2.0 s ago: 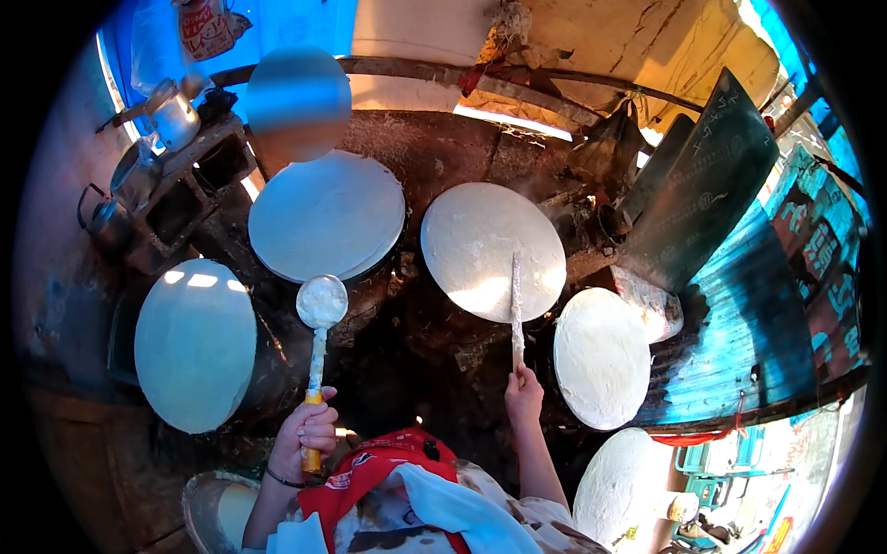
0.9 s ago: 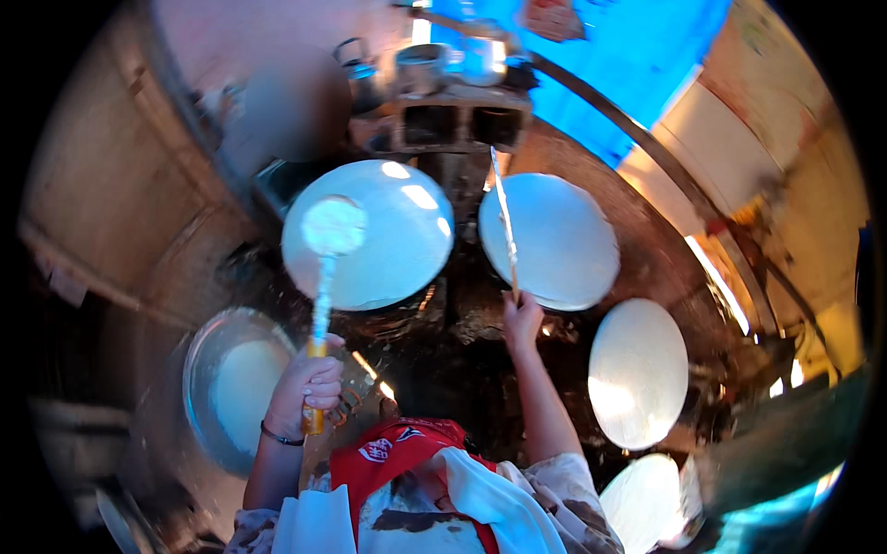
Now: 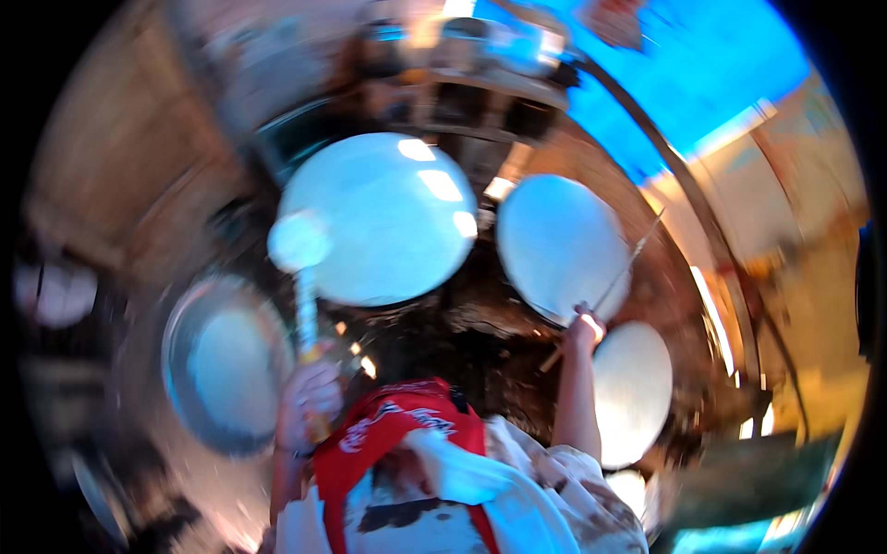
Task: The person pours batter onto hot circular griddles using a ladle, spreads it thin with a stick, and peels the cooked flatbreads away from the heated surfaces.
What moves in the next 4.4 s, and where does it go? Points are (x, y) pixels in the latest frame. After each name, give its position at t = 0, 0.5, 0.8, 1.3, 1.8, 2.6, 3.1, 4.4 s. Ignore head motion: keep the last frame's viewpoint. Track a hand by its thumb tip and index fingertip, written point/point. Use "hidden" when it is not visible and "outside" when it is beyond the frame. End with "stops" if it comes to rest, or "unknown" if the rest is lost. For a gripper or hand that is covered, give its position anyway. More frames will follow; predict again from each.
metal ladle with yellow handle: (305, 312) (367, 271) (345, 301) (282, 282) (427, 307) (517, 527) outside (228, 395)
flat wooden spreading stick: (607, 291) (633, 270) (650, 256) (681, 228) (671, 411) hidden outside (278, 373)
thin round flatbread: (561, 249) (560, 251) (569, 239) (587, 213) (582, 363) outside outside hidden
left hand: (313, 363)/(327, 345) (377, 313)/(393, 299) (374, 335)/(381, 318) (307, 326)/(312, 306) (406, 356)/(423, 349) (485, 526)/(496, 537) outside (232, 425)/(231, 417)
right hand: (576, 302)/(571, 303) (598, 315)/(592, 313) (576, 256)/(569, 254) (645, 235)/(646, 241) (625, 404)/(624, 408) outside outside (319, 416)/(321, 409)

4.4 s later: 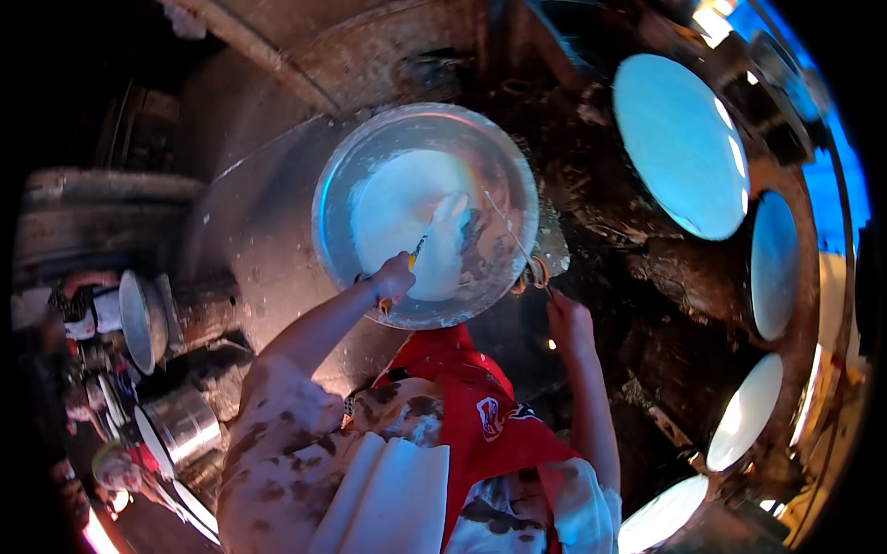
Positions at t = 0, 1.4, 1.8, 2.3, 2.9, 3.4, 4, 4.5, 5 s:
metal ladle with yellow handle: (421, 244) (304, 308) (407, 250) (756, 240) (788, 324) (792, 287) (781, 234) (774, 228) (773, 191)
flat wooden spreading stick: (517, 242) (457, 245) (514, 180) (739, 256) (751, 344) (754, 332) (765, 325) (773, 280) (799, 306)
left hand: (412, 281)/(410, 271) (374, 382)/(372, 362) (410, 292)/(423, 281) (735, 272)/(735, 274) (779, 338)/(782, 321) (774, 283)/(782, 281) (761, 237)/(769, 227) (762, 251)/(761, 229) (764, 235)/(758, 210)
right hand: (550, 308)/(552, 300) (570, 325)/(562, 303) (576, 283)/(578, 254) (709, 334)/(722, 326) (736, 353)/(736, 351) (754, 335)/(751, 331) (764, 317)/(759, 315) (773, 293)/(771, 291) (784, 323)/(781, 319)

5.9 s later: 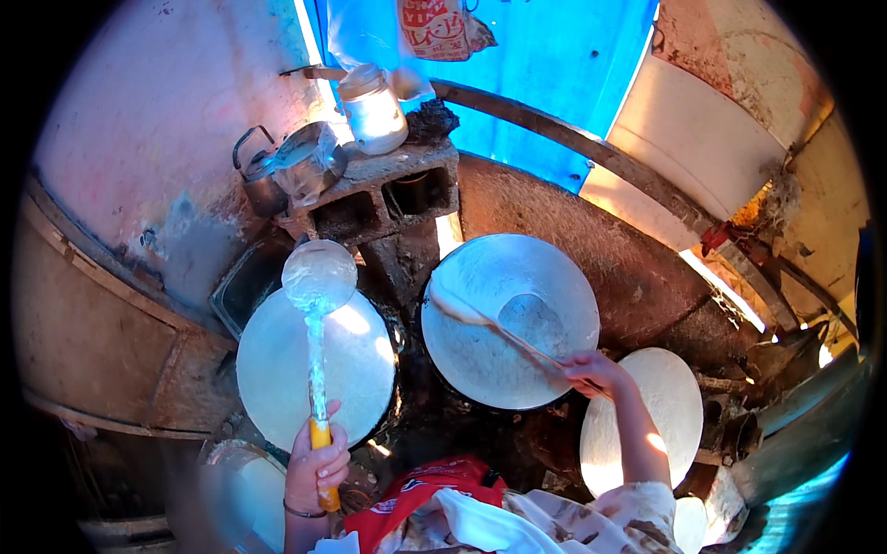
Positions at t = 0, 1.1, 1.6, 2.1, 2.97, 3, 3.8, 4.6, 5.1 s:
metal ladle with yellow handle: (317, 367) (346, 376) (334, 414) (259, 457) (286, 433) (288, 432) (326, 429) (396, 402) (485, 405)
flat wooden spreading stick: (510, 337) (508, 325) (501, 353) (452, 411) (514, 430) (526, 433) (536, 417) (539, 371) (502, 384)
left hand: (334, 448)/(336, 404) (358, 450)/(364, 403) (340, 477)/(351, 436) (273, 512)/(280, 476) (284, 486)/(298, 452) (285, 484)/(299, 451) (319, 481)/(337, 450) (366, 471)/(396, 430) (496, 439)/(487, 429)
right hand: (570, 368)/(564, 363) (563, 341)/(558, 337) (553, 395)/(546, 381) (445, 435)/(443, 442) (506, 471)/(508, 460) (515, 466)/(516, 456) (521, 414)/(518, 420) (553, 409)/(551, 412) (497, 433)/(496, 427)

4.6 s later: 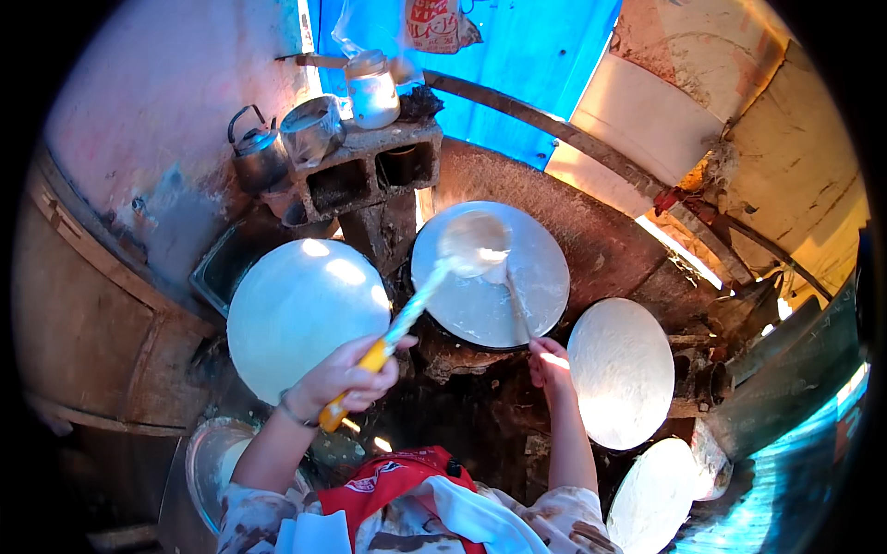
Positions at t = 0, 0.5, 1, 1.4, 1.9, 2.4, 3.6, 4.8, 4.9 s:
metal ladle with yellow handle: (413, 310) (477, 340) (436, 326) (392, 301) (295, 409) (289, 416) (543, 493) (567, 497) (565, 497)
flat wooden spreading stick: (520, 312) (486, 329) (467, 332) (457, 314) (488, 361) (429, 395) outside outside outside
left hand: (387, 382)/(410, 344) (491, 371)/(480, 365) (452, 354)/(452, 351) (393, 328)/(400, 319) (288, 444)/(302, 437) (285, 452)/(296, 446) (510, 505)/(528, 513) (541, 513)/(560, 516) (540, 513)/(559, 516)
right hand: (536, 345)/(534, 349) (486, 376)/(484, 372) (481, 360)/(473, 361) (494, 349)/(495, 328) (485, 380)/(484, 377) (447, 441)/(443, 433) outside (653, 546)/(644, 553) (653, 545)/(646, 553)

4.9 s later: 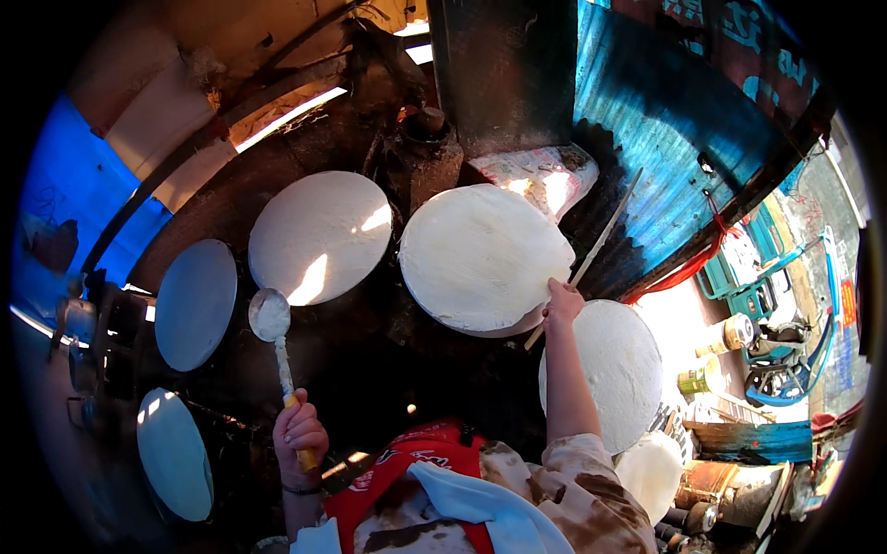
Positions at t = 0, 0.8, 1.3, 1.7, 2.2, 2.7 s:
metal ladle with yellow handle: (284, 374) (309, 368) (437, 348) (443, 364) (342, 430) outside
flat wooden spreading stick: (585, 263) (701, 323) (765, 456) (620, 441) (635, 362) (291, 492)
thin round flatbread: (485, 258) (546, 336) (704, 510) (658, 482) (658, 482) hidden
left hand: (292, 403)/(299, 390) (314, 398)/(321, 390) (418, 372)/(437, 370) (419, 386)/(441, 385) (335, 462)/(361, 450) outside
right hand: (553, 275)/(558, 287) (638, 355)/(641, 362) (733, 490)/(729, 501) (598, 483)/(598, 486) (624, 394)/(629, 380) (341, 500)/(336, 494)

